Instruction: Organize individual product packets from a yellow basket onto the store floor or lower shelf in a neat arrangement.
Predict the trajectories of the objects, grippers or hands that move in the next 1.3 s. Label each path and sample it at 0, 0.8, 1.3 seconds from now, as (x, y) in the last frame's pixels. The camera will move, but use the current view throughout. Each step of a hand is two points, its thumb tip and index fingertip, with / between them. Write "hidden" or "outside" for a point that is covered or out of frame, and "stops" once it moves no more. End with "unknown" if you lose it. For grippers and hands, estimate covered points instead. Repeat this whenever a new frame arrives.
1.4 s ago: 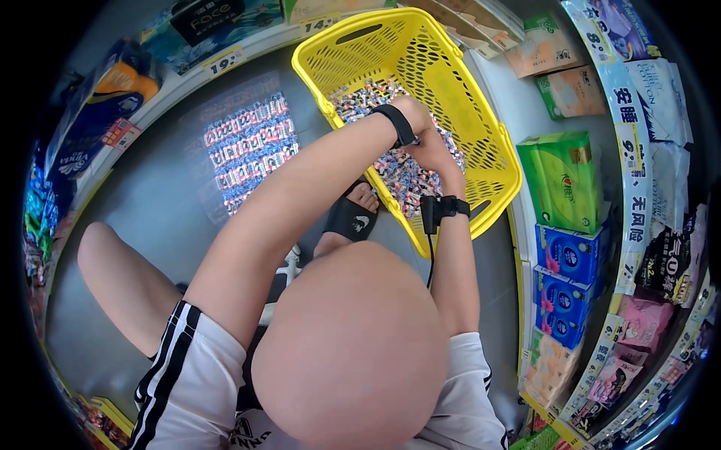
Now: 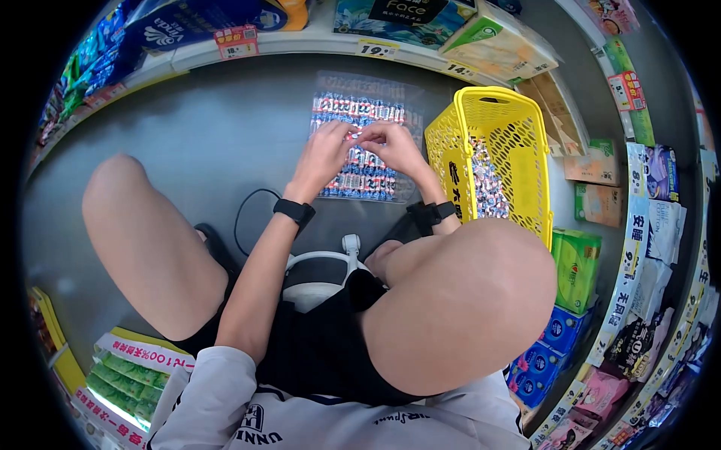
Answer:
small blue-and-white wrapped candy packets: (354, 135) (337, 174) (328, 179)
left hand: (352, 136)/(351, 127) (344, 192)/(341, 189) (352, 187)/(339, 193)
right hand: (361, 143)/(358, 137) (336, 168)/(335, 160) (330, 170)/(328, 162)

